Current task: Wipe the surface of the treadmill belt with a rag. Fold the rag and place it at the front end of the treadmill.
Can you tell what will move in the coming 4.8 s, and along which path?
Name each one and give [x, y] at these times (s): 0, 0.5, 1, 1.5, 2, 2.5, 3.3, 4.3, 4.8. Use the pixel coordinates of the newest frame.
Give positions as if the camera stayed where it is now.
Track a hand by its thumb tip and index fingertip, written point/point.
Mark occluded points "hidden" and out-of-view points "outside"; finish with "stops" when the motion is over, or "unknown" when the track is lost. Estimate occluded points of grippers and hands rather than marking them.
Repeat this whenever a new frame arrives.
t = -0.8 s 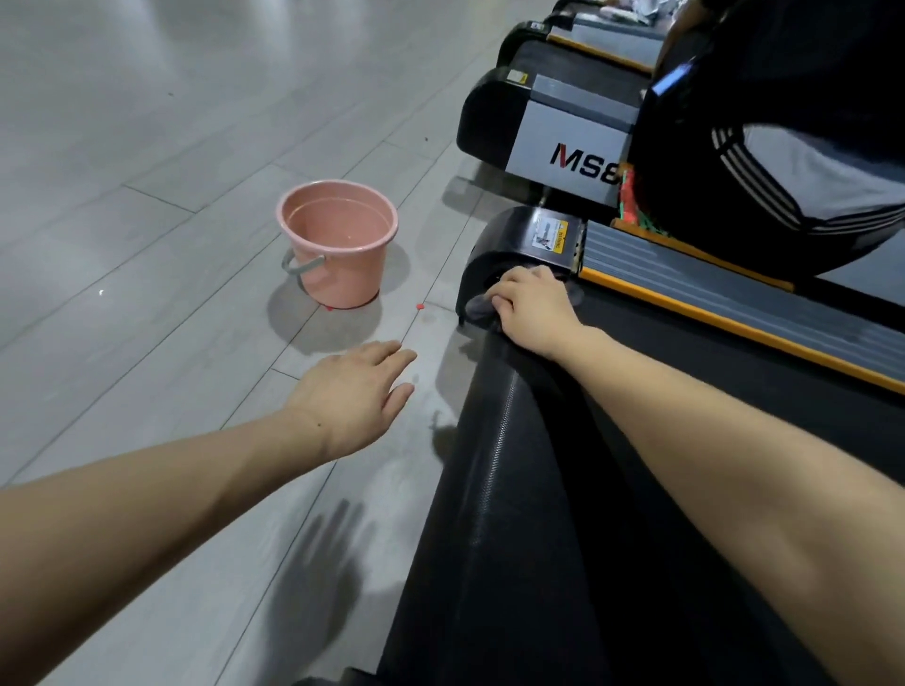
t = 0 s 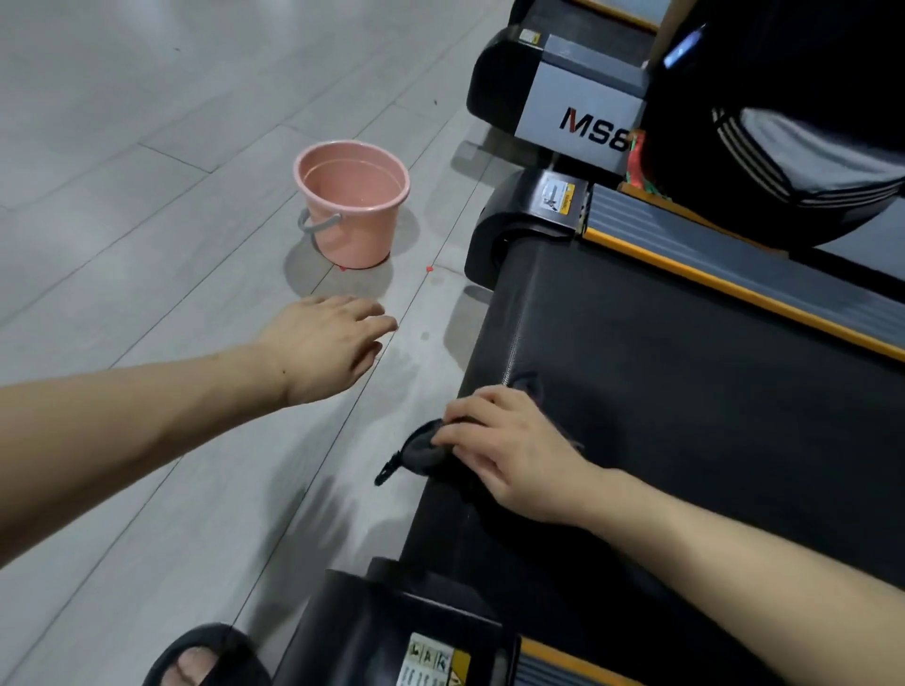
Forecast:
dark gray rag: [460, 438] [451, 485] [536, 554] [632, 534] [796, 685] outside outside outside outside
left hand: [381, 341]/[393, 324] [356, 380]/[367, 360] [410, 389]/[418, 367] [522, 485]/[513, 454] [637, 625]/[624, 584] outside outside outside outside
right hand: [459, 446]/[440, 441] [453, 492]/[430, 488] [554, 570]/[521, 556] [656, 585]/[667, 503] outside/[861, 666] outside outside outside outside

